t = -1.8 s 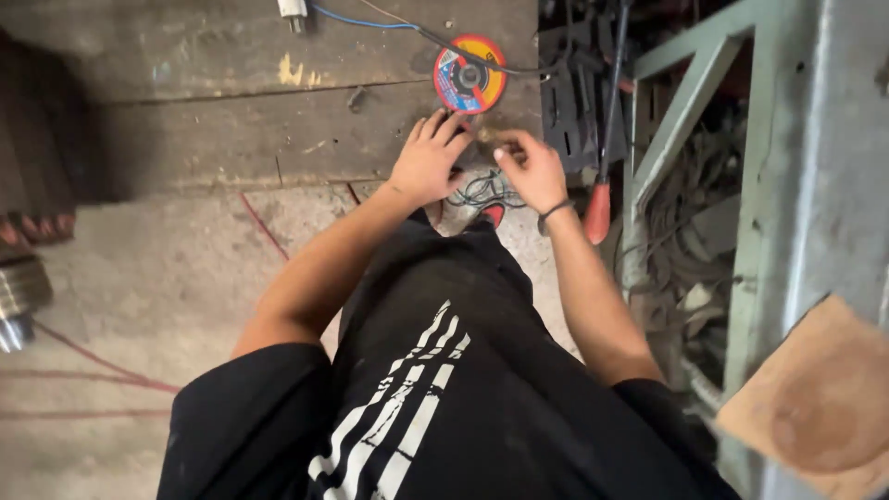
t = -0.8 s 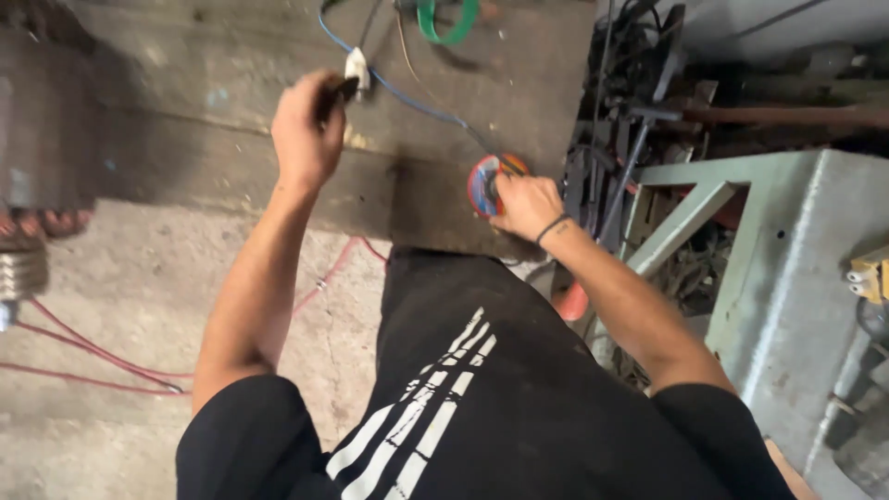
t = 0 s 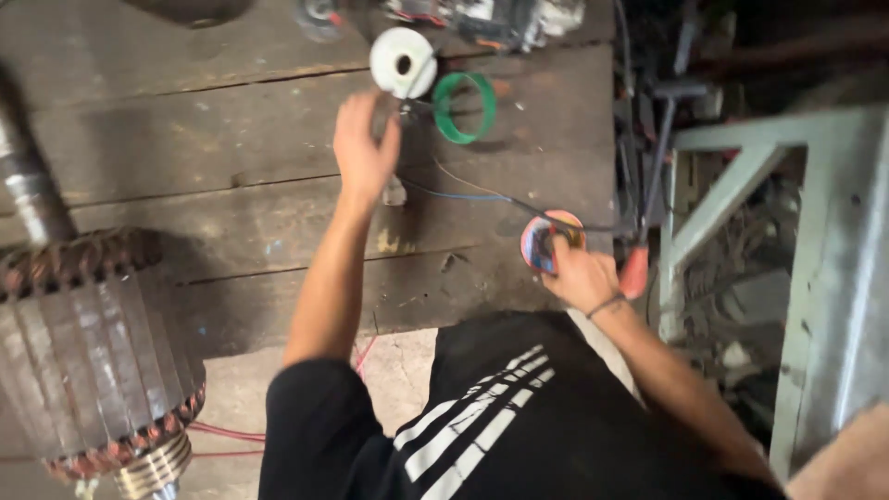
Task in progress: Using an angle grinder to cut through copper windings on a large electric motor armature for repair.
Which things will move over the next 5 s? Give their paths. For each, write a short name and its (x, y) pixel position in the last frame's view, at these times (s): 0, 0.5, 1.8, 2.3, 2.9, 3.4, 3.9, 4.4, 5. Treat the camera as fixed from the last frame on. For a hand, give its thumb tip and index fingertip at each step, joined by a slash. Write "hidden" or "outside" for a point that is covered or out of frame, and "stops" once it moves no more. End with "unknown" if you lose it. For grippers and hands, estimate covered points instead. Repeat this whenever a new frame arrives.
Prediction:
red, yellow and blue grinding disc: (553, 242) (546, 277) (616, 264) (605, 290) (579, 306) (460, 393) outside outside outside
red, yellow and blue grinding disc: hidden hidden (601, 88) outside outside hidden hidden hidden hidden
left hand: (391, 117)/(387, 92) (523, 291)/(509, 263) (545, 95)/(549, 87) outside (569, 314)/(571, 287) (461, 381)/(459, 372) outside outside outside
right hand: (543, 275)/(557, 240) (542, 309)/(544, 275) (593, 274)/(610, 249) (585, 313)/(604, 287) (581, 330)/(579, 293) (500, 426)/(471, 416) outside outside outside

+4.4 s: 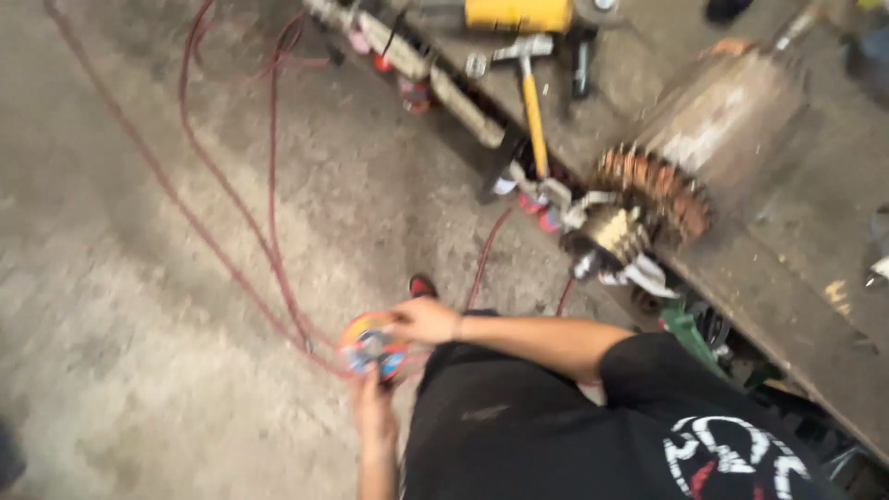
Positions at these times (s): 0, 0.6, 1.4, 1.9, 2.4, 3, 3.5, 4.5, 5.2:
red, yellow and blue grinding disc: (374, 347) (335, 125) outside (601, 5) outside outside outside outside outside
yellow angle grinder: (520, 14) (520, 14) (520, 14) (520, 14) (520, 14) (533, 20) (538, 20) stops
metal flange nut: (476, 64) (476, 64) (476, 64) (476, 64) (476, 64) (474, 56) (513, 29) outside outside
left hand: (373, 366)/(367, 352) (304, 148)/(311, 151) outside outside outside outside outside (500, 20)/outside (500, 20)/outside
right hand: (385, 330)/(382, 322) (352, 116)/(358, 116) outside (621, 8)/(634, 3) outside/(634, 3) (488, 44)/(491, 30) (507, 5)/(529, 1) outside/(630, 17) outside/(627, 10)

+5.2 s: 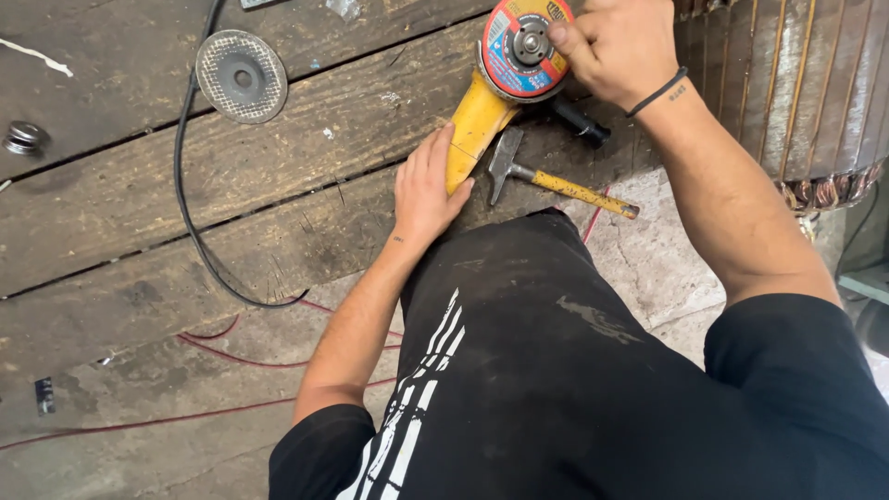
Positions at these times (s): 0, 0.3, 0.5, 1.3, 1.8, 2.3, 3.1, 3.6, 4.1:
red, yellow and blue grinding disc: (528, 46) (527, 45) (522, 47) (531, 48) (511, 46) (458, 107) (439, 148) (445, 159) (457, 174)
yellow angle grinder: (481, 118) (480, 119) (479, 118) (476, 138) (474, 113) (475, 171) (465, 195) (471, 205) (474, 203)
metal flange nut: (529, 43) (529, 43) (529, 45) (532, 41) (516, 41) (454, 107) (434, 150) (438, 166) hidden
left hand: (467, 184)/(447, 126) (467, 184)/(447, 126) (468, 184)/(448, 126) (504, 66)/(503, 5) (517, 111)/(451, 44) (499, 208)/(470, 145) (429, 212)/(449, 172) (414, 131)/(414, 57) (419, 197)/(525, 137)
right hand: (552, 24)/(594, 53) (547, 38)/(569, 40) (529, 69)/(535, 14) (563, 36)/outside (531, 51)/(535, 37) (540, 104)/(503, 68) (509, 118)/(482, 126) (510, 119)/(471, 142) (511, 131)/(471, 123)

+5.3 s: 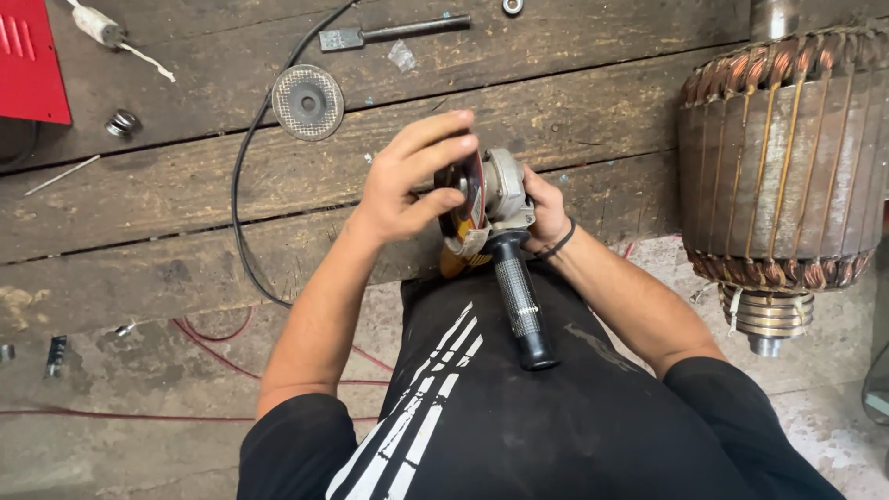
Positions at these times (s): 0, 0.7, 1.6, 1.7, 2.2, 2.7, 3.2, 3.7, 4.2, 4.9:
red, yellow and blue grinding disc: (465, 192) (468, 183) (466, 182) (453, 185) (461, 199) (460, 199) (525, 162) (500, 172) (480, 155) (452, 175)
yellow angle grinder: (483, 233) (483, 236) (484, 236) (480, 236) (479, 241) (480, 242) (485, 227) (457, 229) (429, 203) (408, 214)
metal flange nut: (456, 187) (455, 194) (452, 187) (445, 189) (451, 201) (451, 197) (520, 162) (505, 172) (479, 155) (451, 174)
yellow-handled hammer: (559, 229) (559, 229) (559, 229) (559, 229) (559, 229) (559, 229) (559, 229) (559, 229) (551, 222) (563, 169)
left hand: (464, 199)/(477, 139) (466, 212)/(464, 189) (465, 212)/(454, 159) (440, 158)/(436, 121) (477, 103)/(467, 163) (456, 101)/(477, 148) (491, 260)/(472, 202) (442, 270)/(427, 212) (415, 238)/(397, 187) (383, 245)/(367, 198)
right hand: (526, 159)/(489, 173) (529, 163)/(493, 179) (527, 160)/(492, 177) (516, 160)/(481, 178) (515, 167)/(478, 176) (520, 164)/(473, 177) (573, 154)/(527, 135) (544, 182)/(508, 127) (544, 224)/(551, 197) (555, 184)/(573, 189)

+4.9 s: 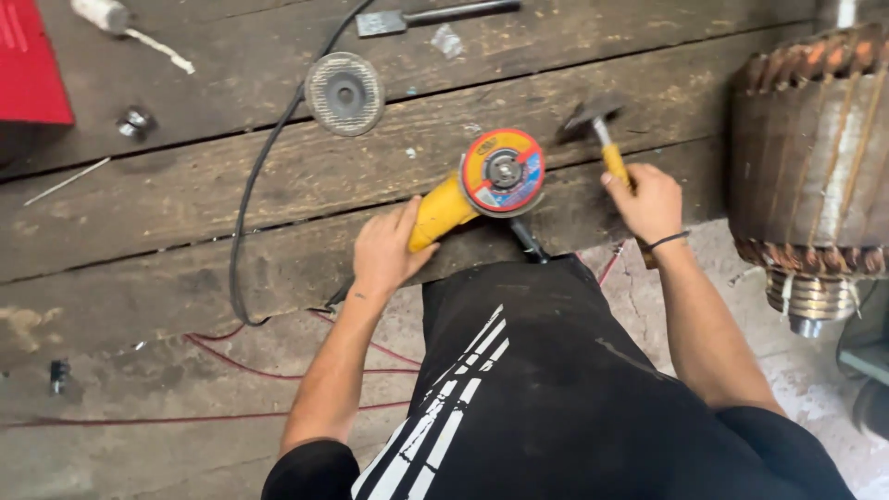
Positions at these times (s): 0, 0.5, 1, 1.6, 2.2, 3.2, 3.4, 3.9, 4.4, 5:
red, yellow and blue grinding disc: (503, 171) (481, 167) (489, 169) (504, 172) stops
yellow angle grinder: (446, 210) (429, 215) (439, 217) stops
metal flange nut: (503, 169) (481, 170) (488, 169) (505, 171) stops
yellow-handled hammer: (613, 160) (331, 188) (123, 238) (138, 244) stops
worn gray mesh disc: (344, 94) (344, 94) (344, 94) (351, 82) (347, 108) (208, 114) (180, 115) stops
left hand: (432, 246)/(418, 198) (335, 161)/(304, 140) (141, 236)/(88, 216) (401, 131)/(366, 54) (370, 143)/(333, 64) (239, 109)/(180, 44) (304, 31)/outside outside outside outside
right hand: (605, 176)/(620, 180) (421, 266)/(416, 219) (493, 171)/(497, 160) (546, 188)/(547, 182) (560, 220)/(584, 191) (570, 209)/(586, 192) (595, 189)/(595, 184) (589, 190)/(597, 184) stops

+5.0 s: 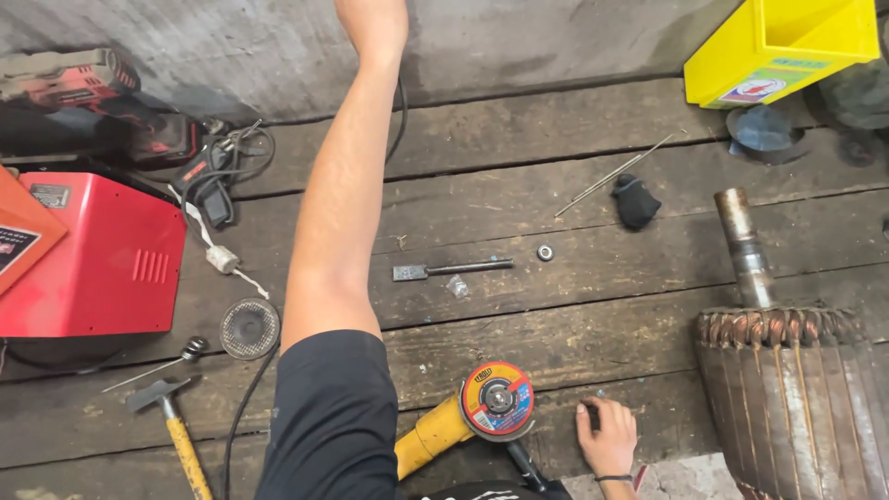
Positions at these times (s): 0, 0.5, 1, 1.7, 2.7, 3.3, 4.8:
red, yellow and blue grinding disc: (497, 399) (497, 399) (497, 399) (490, 396) (586, 461) (581, 454) (576, 452)
yellow angle grinder: (435, 432) (435, 432) (435, 432) (435, 428) (514, 440) (515, 432) (508, 434)
metal flange nut: (497, 399) (497, 399) (497, 399) (490, 396) (587, 460) (582, 455) (577, 453)
left hand: outside (382, 68)/(387, 55) outside (451, 385)/(447, 382) (516, 471)/(545, 424) (512, 464)/(537, 417) (518, 473)/(536, 422)
right hand: (582, 408)/(587, 402) (580, 408)/(585, 401) (582, 406)/(587, 399) (520, 465)/(526, 448) (534, 498)/outside outside outside

